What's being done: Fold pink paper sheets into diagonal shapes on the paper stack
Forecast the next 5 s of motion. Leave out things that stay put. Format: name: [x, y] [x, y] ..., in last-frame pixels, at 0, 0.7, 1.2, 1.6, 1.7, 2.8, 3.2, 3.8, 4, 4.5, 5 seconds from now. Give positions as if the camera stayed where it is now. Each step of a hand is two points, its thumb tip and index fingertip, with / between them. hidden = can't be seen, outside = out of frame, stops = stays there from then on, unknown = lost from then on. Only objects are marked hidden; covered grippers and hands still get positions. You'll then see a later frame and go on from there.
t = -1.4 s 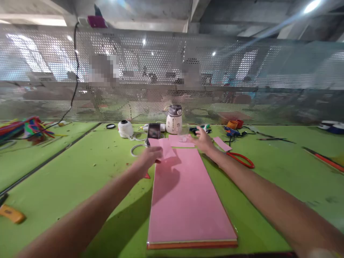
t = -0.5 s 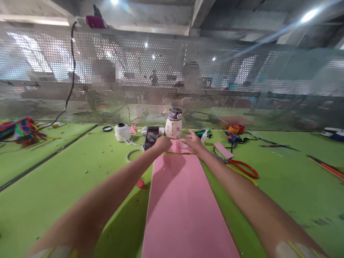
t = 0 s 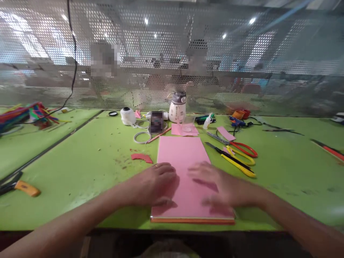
large pink paper sheet: [185, 168] [185, 168] [185, 168] [185, 168] [187, 175] [184, 244] [204, 176] [217, 131] [220, 120] [200, 169] [186, 178]
left hand: [173, 203]/[178, 175] [165, 191]/[167, 196] [173, 176]/[168, 186] [179, 173]/[168, 179] [180, 173]/[168, 178] [178, 176]/[172, 179] [150, 197]/[167, 226] [159, 103]/[185, 124] [195, 115]/[192, 114] [166, 165]/[178, 170] [172, 212]/[183, 203]
right hand: [199, 196]/[189, 170] [213, 236]/[201, 226] [181, 256]/[165, 248] [175, 216]/[164, 198] [168, 208]/[162, 190] outside unknown

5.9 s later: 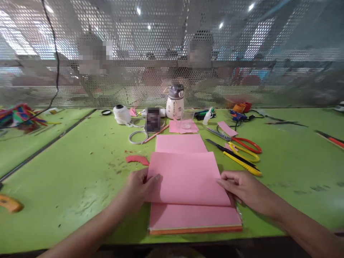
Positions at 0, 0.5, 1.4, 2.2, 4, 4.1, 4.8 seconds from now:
large pink paper sheet: [185, 178] [186, 177] [185, 175] [185, 174] [178, 170] [178, 170] [180, 174]
left hand: [163, 175]/[156, 185] [160, 166]/[150, 174] [156, 166]/[151, 171] [154, 166]/[151, 171] unknown
right hand: [214, 180]/[228, 191] [214, 180]/[225, 193] [216, 180]/[228, 190] [214, 176]/[226, 187] [183, 196]/[178, 172] [183, 195]/[178, 172] [195, 196]/[191, 188]

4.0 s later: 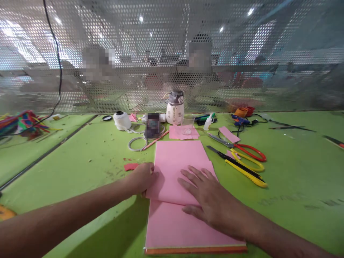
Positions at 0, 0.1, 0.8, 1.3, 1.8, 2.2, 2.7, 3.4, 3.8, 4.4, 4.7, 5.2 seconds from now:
large pink paper sheet: [177, 179] [177, 180] [179, 184] [188, 197] [187, 192] [182, 174] [182, 181] [185, 182] [185, 183] [183, 181] stops
right hand: [182, 209]/[177, 181] [182, 208]/[177, 181] [194, 209]/[190, 200] [229, 212]/[228, 205] [223, 196]/[220, 178] [216, 177]/[210, 172] [213, 196]/[204, 184] [219, 201]/[215, 193] [215, 185]/[216, 182] [207, 207]/[192, 189] [215, 206]/[195, 194] [215, 212]/[197, 198]

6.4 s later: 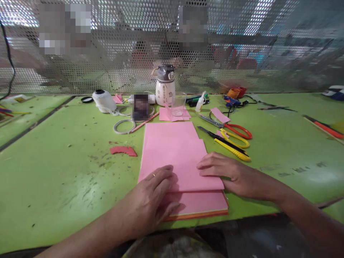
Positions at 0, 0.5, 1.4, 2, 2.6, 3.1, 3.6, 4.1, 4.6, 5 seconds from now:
large pink paper sheet: [177, 163] [178, 165] [173, 165] [173, 163] [172, 158] [171, 158] [171, 154] [173, 156] [171, 158] [169, 158]
left hand: [178, 204]/[179, 184] [171, 200]/[182, 186] [176, 188]/[177, 186] [175, 185]/[177, 179] [174, 178]/[173, 177] [174, 176]/[172, 177] [176, 176]/[170, 180] [169, 166]/[171, 169] [144, 147]/[144, 137] [147, 147]/[142, 132]
right hand: [210, 178]/[199, 177] [217, 186]/[200, 180] [187, 151]/[186, 150] [188, 152]/[187, 152] [193, 152]/[188, 152] [195, 174]/[186, 157] [186, 185]/[178, 174] [189, 158]/[184, 149] stops

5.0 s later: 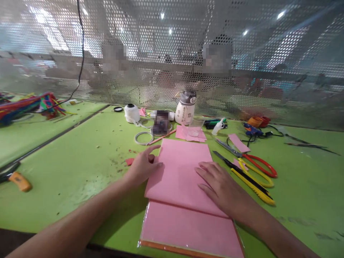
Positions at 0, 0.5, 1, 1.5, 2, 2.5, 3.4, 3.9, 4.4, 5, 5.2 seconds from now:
large pink paper sheet: [182, 179] [183, 169] [187, 167] [187, 172] [188, 166] [191, 162] [189, 161] [189, 161] [188, 159] [188, 158] [188, 155]
left hand: [162, 163]/[159, 146] [161, 152]/[154, 138] [163, 151]/[160, 143] [167, 156]/[165, 162] [167, 156]/[168, 160] [172, 159]/[171, 161] [171, 160]/[169, 161] [172, 160]/[170, 160] [172, 161]/[168, 157] [168, 156]/[169, 163] [170, 158]/[166, 165]
right hand: [201, 182]/[195, 170] [215, 159]/[208, 154] [214, 162]/[208, 162] [214, 160]/[204, 159] [209, 166]/[205, 169] [212, 164]/[208, 164] [212, 163]/[207, 161] [213, 161]/[206, 160] [211, 164]/[207, 167] [211, 165]/[207, 163] [211, 165]/[206, 159]

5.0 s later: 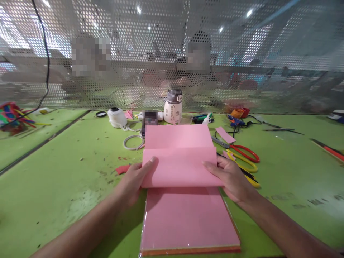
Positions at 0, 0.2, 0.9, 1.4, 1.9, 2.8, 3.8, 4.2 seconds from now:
large pink paper sheet: [181, 158] [180, 155] [181, 156] [180, 156] [180, 160] [183, 168] stops
left hand: [160, 159]/[162, 165] [162, 161]/[160, 167] [161, 162]/[159, 164] [163, 163]/[159, 158] [162, 166]/[157, 159] [169, 188]/[179, 179] [190, 221]/[187, 186] [186, 219]/[185, 186]
right hand: [203, 162]/[199, 160] [203, 162]/[197, 156] [202, 162]/[199, 165] [202, 161]/[198, 163] [199, 166]/[201, 173] [204, 175]/[221, 179] [202, 165]/[207, 167] [199, 154]/[196, 143]

